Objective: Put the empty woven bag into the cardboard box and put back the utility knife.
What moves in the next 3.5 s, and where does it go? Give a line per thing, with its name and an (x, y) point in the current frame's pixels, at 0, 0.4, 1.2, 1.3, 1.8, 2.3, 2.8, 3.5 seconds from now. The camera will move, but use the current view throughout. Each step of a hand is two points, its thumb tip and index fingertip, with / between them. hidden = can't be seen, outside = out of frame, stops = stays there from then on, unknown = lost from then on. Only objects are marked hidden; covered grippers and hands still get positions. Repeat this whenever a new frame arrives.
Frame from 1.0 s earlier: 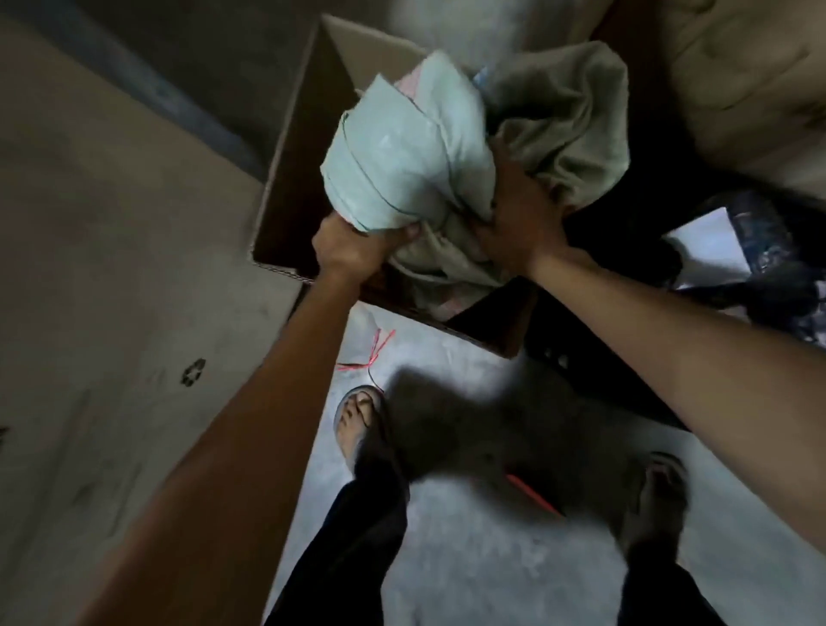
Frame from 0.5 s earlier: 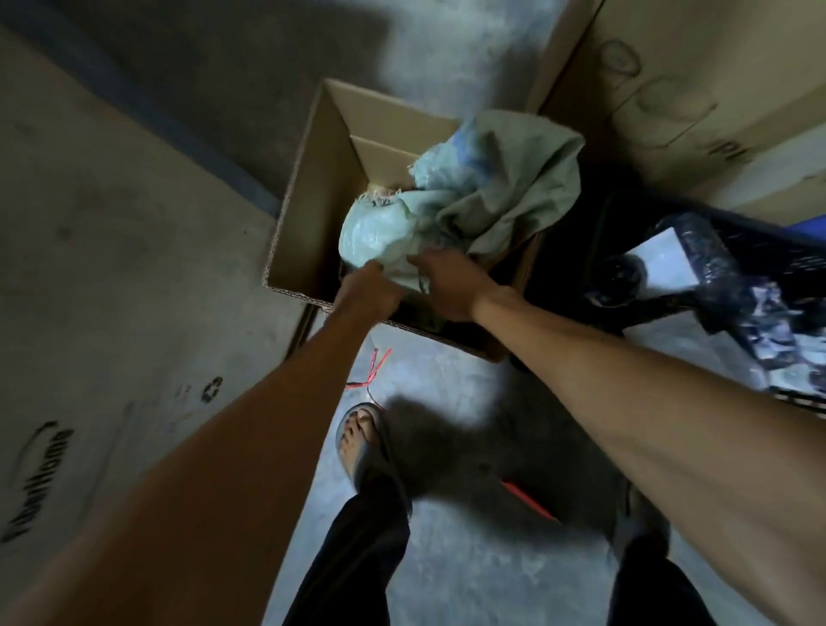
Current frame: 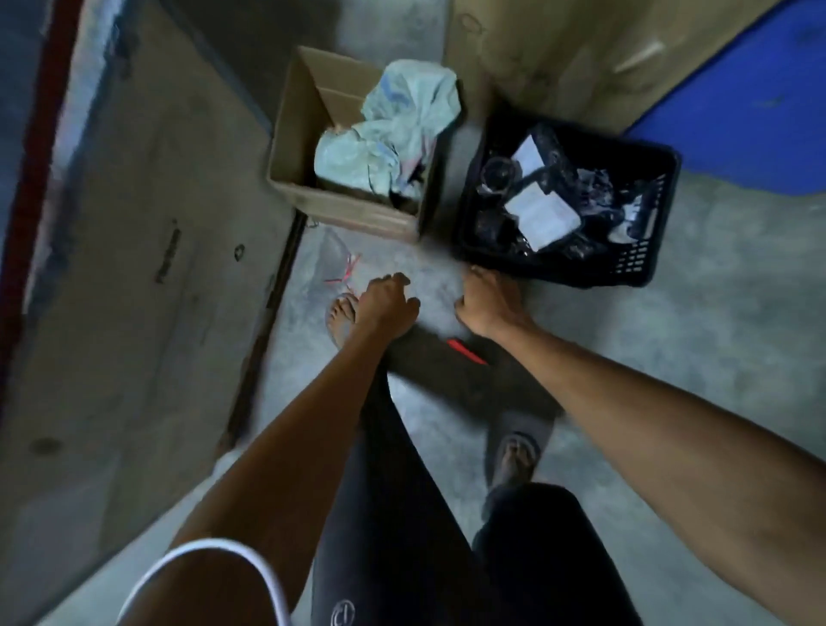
red utility knife: (467, 351) (467, 351) (453, 351) (455, 366) (458, 377) (323, 576) outside outside
left hand: (414, 299)/(406, 281) (449, 434)/(433, 405) (431, 373)/(422, 353) (428, 375)/(422, 354) (421, 408)/(403, 383) outside outside outside
right hand: (460, 299)/(465, 281) (516, 425)/(514, 408) (463, 342)/(470, 341) (461, 348)/(473, 340) (458, 390)/(463, 377) (351, 614)/(348, 562) outside outside

